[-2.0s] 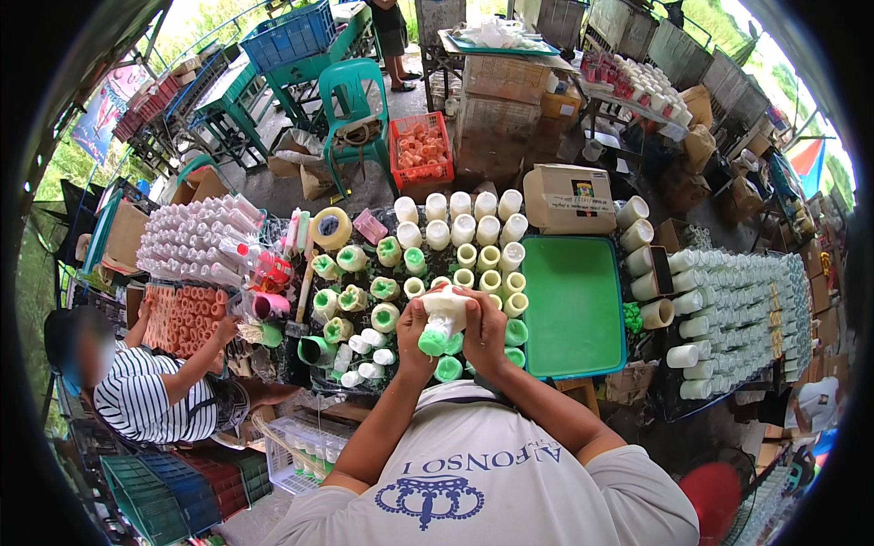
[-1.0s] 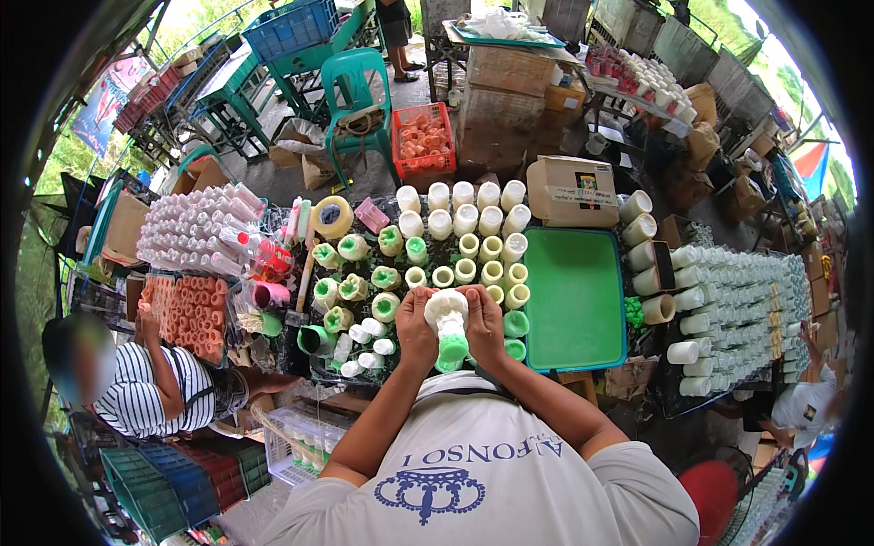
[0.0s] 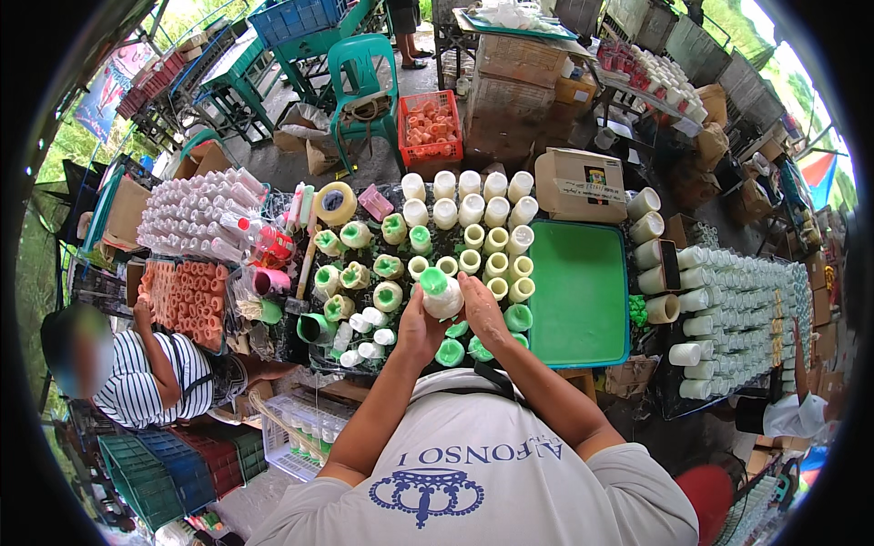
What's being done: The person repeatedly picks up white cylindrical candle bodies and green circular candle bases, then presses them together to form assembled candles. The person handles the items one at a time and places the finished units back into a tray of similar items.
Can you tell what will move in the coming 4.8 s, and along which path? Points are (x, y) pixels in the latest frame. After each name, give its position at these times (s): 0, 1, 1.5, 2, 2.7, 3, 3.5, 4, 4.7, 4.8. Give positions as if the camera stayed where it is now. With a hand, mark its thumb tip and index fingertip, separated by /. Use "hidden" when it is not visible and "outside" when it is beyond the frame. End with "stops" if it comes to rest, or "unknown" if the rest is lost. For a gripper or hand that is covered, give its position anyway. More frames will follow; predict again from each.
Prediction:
white sculpted candle with green base: (436, 285) (431, 300) (437, 281) (440, 274) (441, 295) (436, 301) (443, 321) (448, 307) (450, 312) (448, 316)
cream flexible candle mold: (444, 300) (438, 295) (441, 299) (441, 291) (439, 282) (437, 288) (441, 300) (447, 292) stops

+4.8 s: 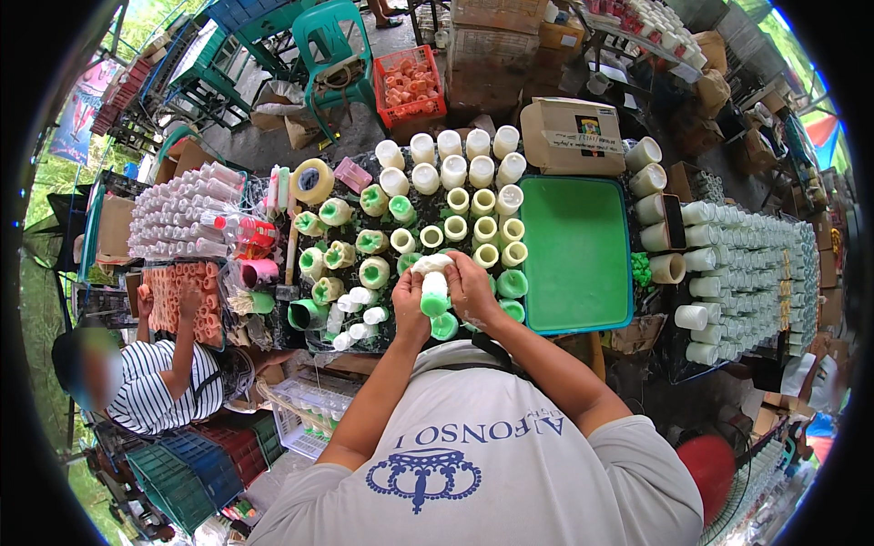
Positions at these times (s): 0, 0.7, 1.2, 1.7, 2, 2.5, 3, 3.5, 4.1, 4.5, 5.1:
cream flexible candle mold: (432, 265) (432, 266) (433, 266) (435, 266) (436, 266) (436, 266) (440, 264) (445, 263) (452, 261) (458, 258) (462, 258)
left hand: (417, 270)/(429, 265) (417, 267)/(432, 260) (412, 267)/(429, 260) (411, 268)/(432, 261) (414, 267)/(434, 260) (415, 266)/(434, 261) (419, 265)/(439, 258) (422, 259)/(446, 258) (424, 264)/(443, 260) (430, 266)/(454, 266) (440, 265)/(464, 286)

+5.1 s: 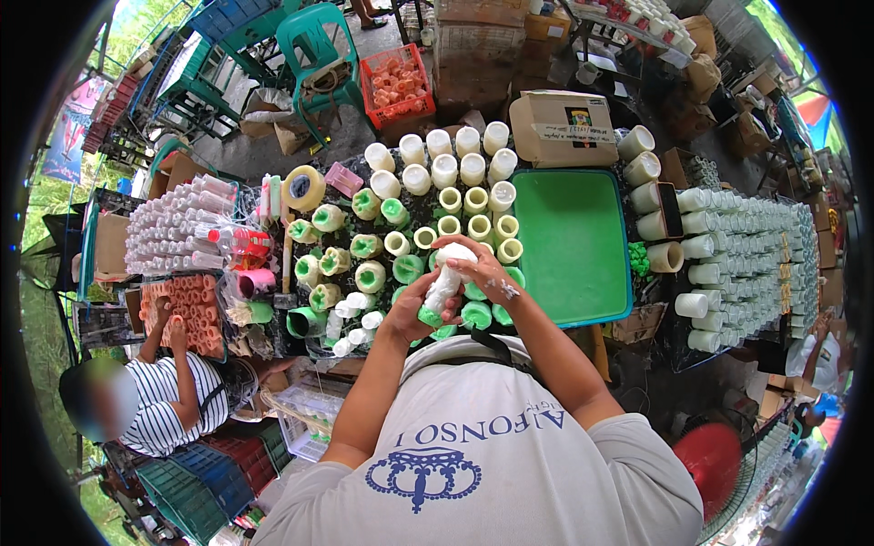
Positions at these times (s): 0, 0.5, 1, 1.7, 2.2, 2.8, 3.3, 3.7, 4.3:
white sculpted candle with green base: (441, 293) (443, 292) (439, 290) (438, 292) (437, 296) (418, 276) (406, 276) (404, 276) (393, 279)
cream flexible candle mold: (456, 259) (458, 258) (458, 255) (462, 253) (466, 251) (497, 236) (491, 241) (485, 258) (473, 275)
left hand: (434, 267)/(460, 287) (434, 266)/(460, 285) (430, 265)/(460, 283) (433, 270)/(466, 282) (431, 271)/(465, 288) (400, 258)/(434, 254) (378, 268)/(407, 254) (397, 281)/(398, 254) (405, 288)/(380, 262)
right hand: (447, 262)/(437, 247) (458, 256)/(443, 241) (465, 251)/(449, 239) (458, 252)/(446, 235) (465, 249)/(451, 231) (500, 222)/(485, 218) (505, 223)/(483, 225) (500, 235)/(477, 243) (481, 257)/(464, 254)

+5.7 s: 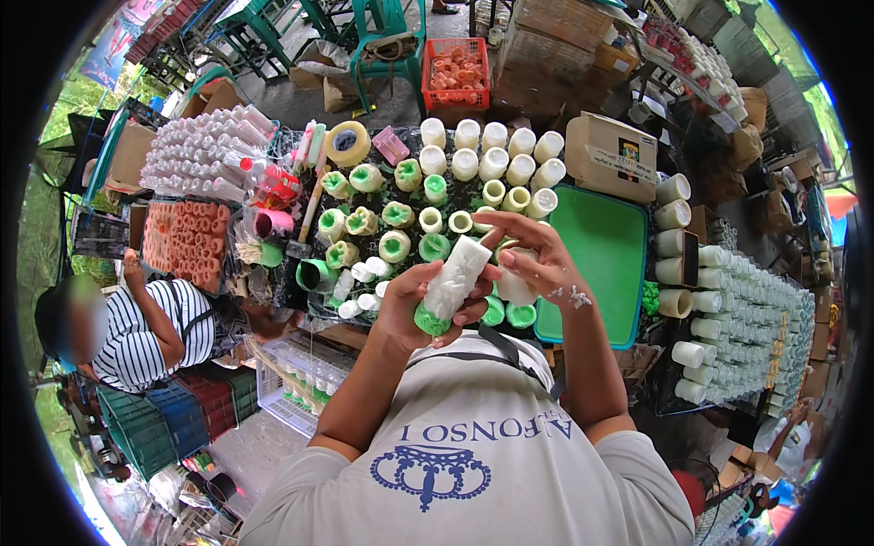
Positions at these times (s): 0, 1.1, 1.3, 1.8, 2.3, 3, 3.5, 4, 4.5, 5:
white sculpted candle with green base: (453, 284) (470, 274) (463, 271) (463, 270) (462, 268) (469, 274) (461, 267) (465, 272) (456, 257) (450, 254)
cream flexible candle mold: (518, 276) (550, 269) (528, 306) (523, 312) (519, 319) (517, 324) (529, 323) (513, 324) (514, 341) (533, 267)
left hand: (431, 252)/(494, 271) (456, 245)/(497, 261) (446, 243)/(487, 252) (441, 247)/(480, 252) (441, 244)/(487, 250) (443, 255)/(483, 255) (437, 247)/(481, 246) (442, 246)/(484, 246) (432, 242)/(464, 233) (428, 236)/(471, 228)
right hand: (497, 257)/(478, 221) (518, 271)/(511, 233) (514, 302)/(491, 259) (508, 309)/(472, 270) (499, 323)/(486, 276) (502, 328)/(477, 275) (511, 324)/(495, 266) (495, 327)/(477, 269) (493, 335)/(477, 272) (556, 257)/(530, 240)

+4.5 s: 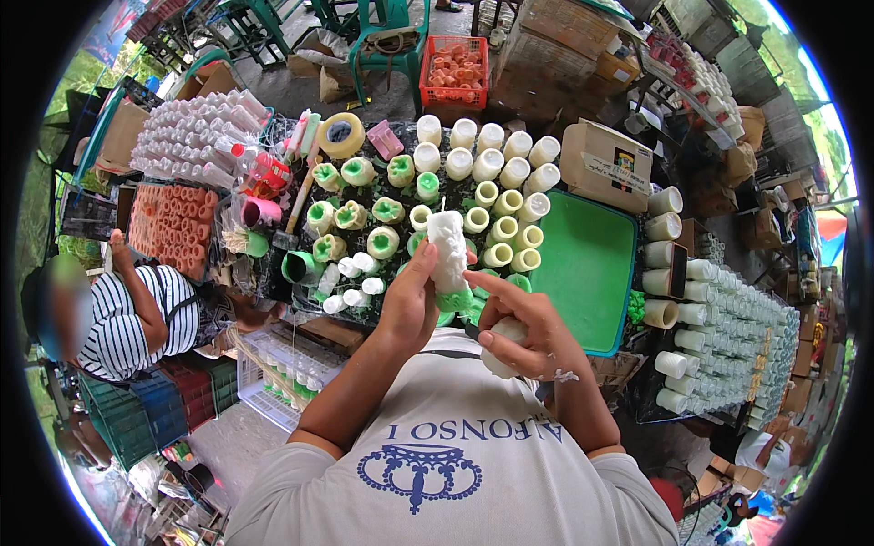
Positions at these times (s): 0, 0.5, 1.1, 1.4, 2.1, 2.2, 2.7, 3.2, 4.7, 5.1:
white sculpted candle with green base: (449, 258) (443, 255) (425, 223) (427, 198) (292, 294) (297, 279) (266, 224) (296, 229) (298, 241) (298, 241)
cream flexible candle mold: (505, 347) (525, 272) (552, 290) (565, 302) (516, 267) (513, 271) (535, 293) (534, 304) (451, 265) (426, 268)
left hand: (426, 242)/(458, 235) (422, 235)/(466, 230) (428, 216)/(427, 208) (403, 184)/(415, 184) (296, 293)/(283, 288) (303, 279)/(287, 272) (273, 223)/(258, 217) (300, 231)/(288, 221) (418, 260)/(418, 256) (414, 269)/(418, 261)
right hand: (484, 340)/(471, 276) (549, 263)/(523, 245) (575, 259)/(548, 255) (588, 278)/(567, 269) (530, 235)/(511, 234) (527, 237)/(508, 235) (553, 264)/(535, 259) (554, 277)/(537, 269) (468, 247)/(447, 241) (443, 266)/(420, 247)

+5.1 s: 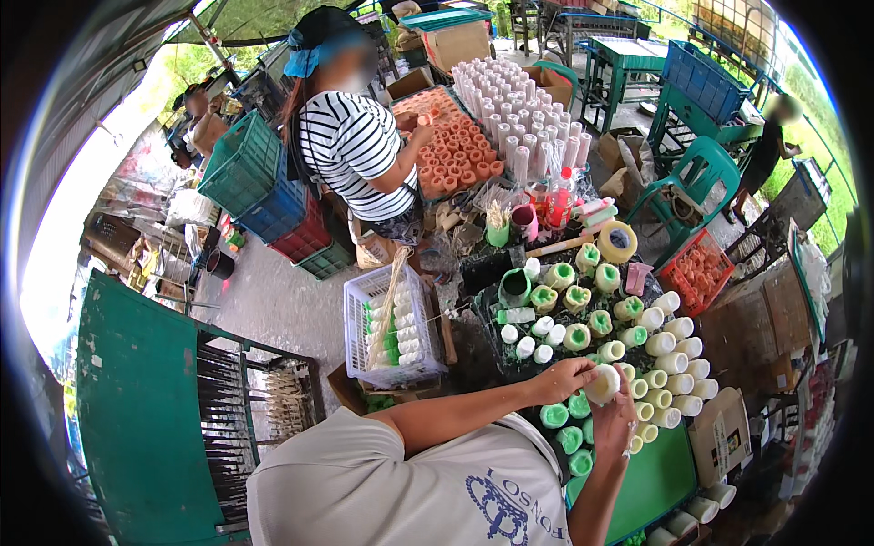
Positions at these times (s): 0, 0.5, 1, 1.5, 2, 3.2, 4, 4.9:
cream flexible candle mold: (602, 384) (597, 411) (553, 416) (508, 431) (495, 433) (471, 438) (654, 390) (642, 357)
left hand: (596, 375)/(598, 374) (598, 408)/(596, 399) (550, 417)/(546, 410) (505, 424)/(499, 423) (487, 435)/(496, 428) (468, 431)/(464, 430) (516, 422)/(516, 410) (560, 384)/(565, 380)
right hand: (618, 394)/(613, 368) (605, 421)/(607, 402) (560, 420)/(560, 408) (512, 427)/(515, 423) (497, 432)/(496, 430) (478, 443)/(480, 430) (644, 390)/(660, 376) (643, 360)/(651, 351)

